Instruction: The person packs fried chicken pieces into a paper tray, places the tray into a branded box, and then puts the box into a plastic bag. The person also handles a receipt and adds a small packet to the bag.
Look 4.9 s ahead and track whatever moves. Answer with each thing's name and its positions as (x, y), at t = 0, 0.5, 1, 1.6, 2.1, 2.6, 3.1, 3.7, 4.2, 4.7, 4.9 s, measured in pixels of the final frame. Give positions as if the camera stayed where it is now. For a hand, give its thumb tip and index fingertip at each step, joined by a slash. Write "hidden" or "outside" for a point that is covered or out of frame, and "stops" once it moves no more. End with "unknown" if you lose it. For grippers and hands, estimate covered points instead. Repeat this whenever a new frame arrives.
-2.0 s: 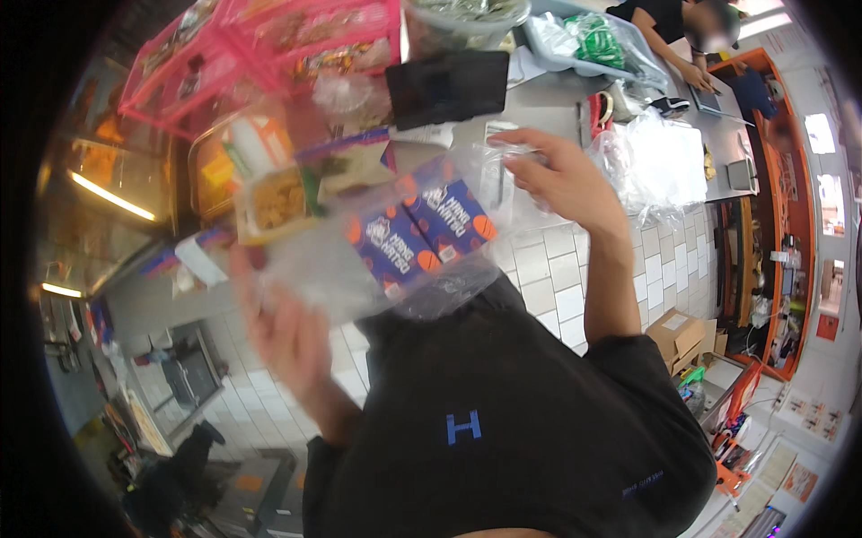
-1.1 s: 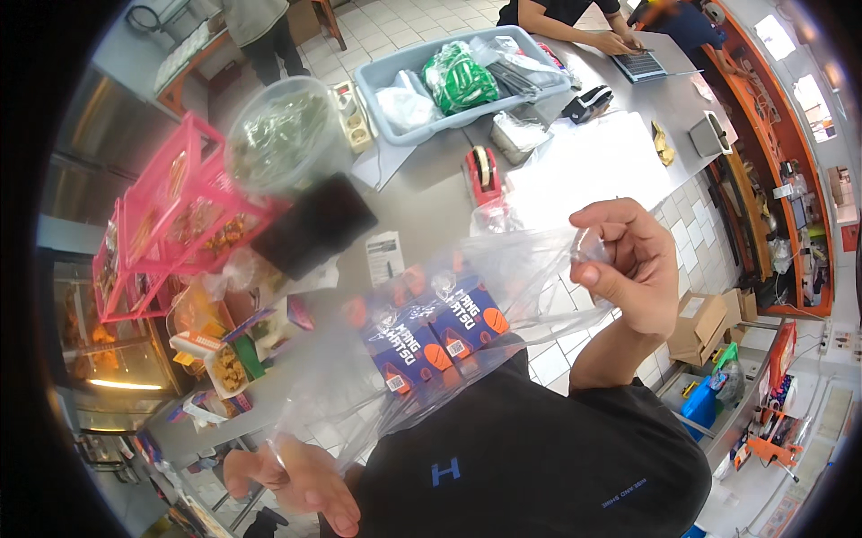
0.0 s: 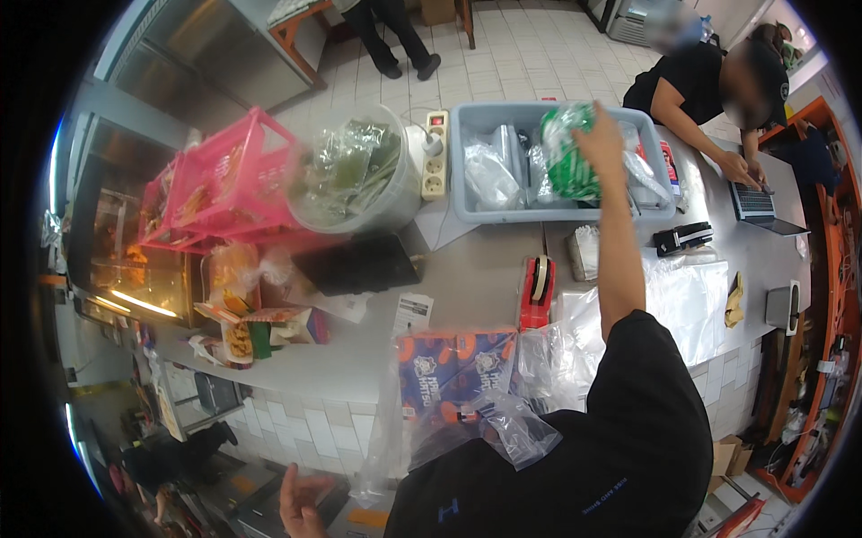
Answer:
bag of green packets: (571, 155) (551, 168) (551, 168) (551, 168) (551, 168) hidden hidden hidden hidden hidden hidden
large clear bag of wrapped black cutlery: hidden hidden hidden hidden (656, 313) (656, 313) (643, 307) (647, 326) (650, 332) (664, 340) (663, 342)
left hand: (310, 509)/(295, 466) (317, 506)/(300, 460) (361, 442)/(362, 440) (517, 463)/(511, 450) (591, 416)/(589, 403) (596, 367)/(592, 346) (627, 314)/(634, 305) (613, 337)/(614, 333) (602, 340)/(602, 337) (630, 349)/(642, 341) (628, 346)/(641, 344)
right hand: (572, 129)/(600, 101) (553, 118)/(579, 96) (677, 394)/(673, 393) (633, 492)/(639, 486) (619, 479)/(618, 476) (585, 449)/(593, 447) (584, 450)/(590, 449) (581, 451)/(586, 450) (630, 351)/(632, 349) (632, 353)/(629, 356) (631, 356)/(629, 359)

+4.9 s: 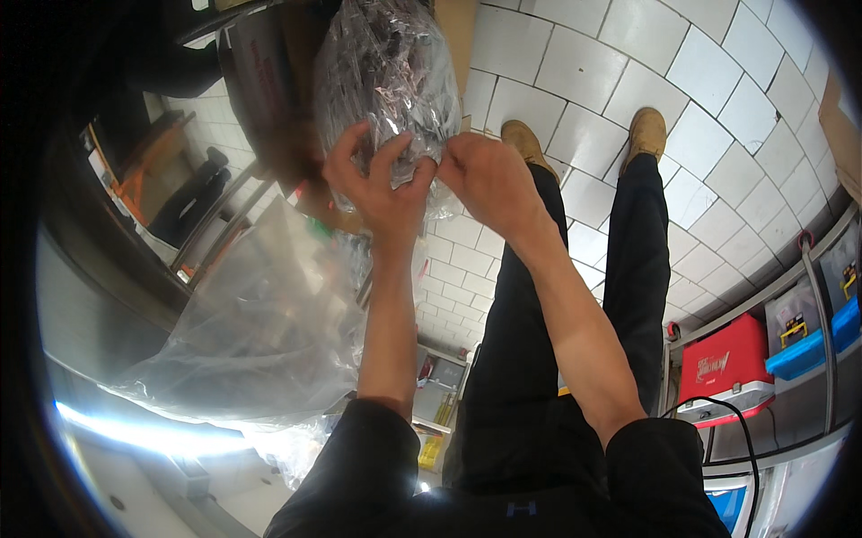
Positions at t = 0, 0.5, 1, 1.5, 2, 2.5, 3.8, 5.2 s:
large clear bag of wrapped black cutlery: (387, 83) (390, 95) (402, 110) (414, 100) (423, 98) (416, 112) (409, 111) (417, 132)
left hand: (411, 158)/(404, 132) (392, 196)/(367, 148) (449, 187)/(441, 166) (453, 157)/(438, 152) (411, 122)/(394, 147) (371, 80)/(365, 103) (422, 108)/(405, 98) (347, 117)/(344, 86)
right hand: (445, 158)/(456, 160) (453, 142)/(465, 144) (479, 179)/(489, 166) (465, 173)/(466, 169) (449, 177)/(444, 172) (450, 185)/(438, 187) (464, 70)/(462, 80) (468, 54)/(478, 62)

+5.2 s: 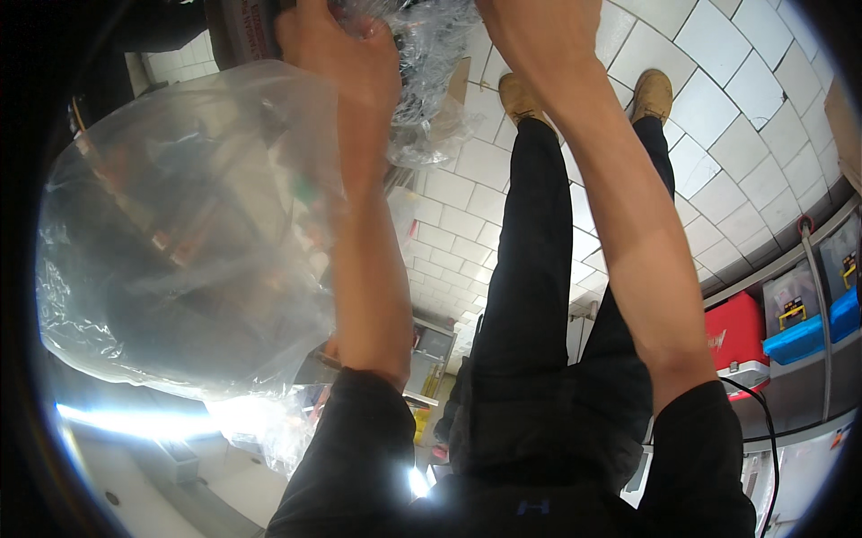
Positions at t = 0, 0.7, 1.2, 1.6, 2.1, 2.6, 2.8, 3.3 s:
large clear bag of wrapped black cutlery: (418, 47) (380, 30) (424, 26) (397, 22) outside hidden hidden hidden
bunch of wrapped black cutlery: hidden hidden hidden (554, 68) (603, 394) outside outside (328, 501)
left hand: (340, 19)/outside (453, 65)/(386, 32) (442, 74)/(390, 42) (437, 74)/(379, 50) (628, 435)/(623, 370) outside outside (348, 499)/(326, 480)
right hand: outside outside/(466, 0) outside (601, 123)/(587, 111) (618, 469)/(643, 439) outside outside (336, 522)/(331, 529)

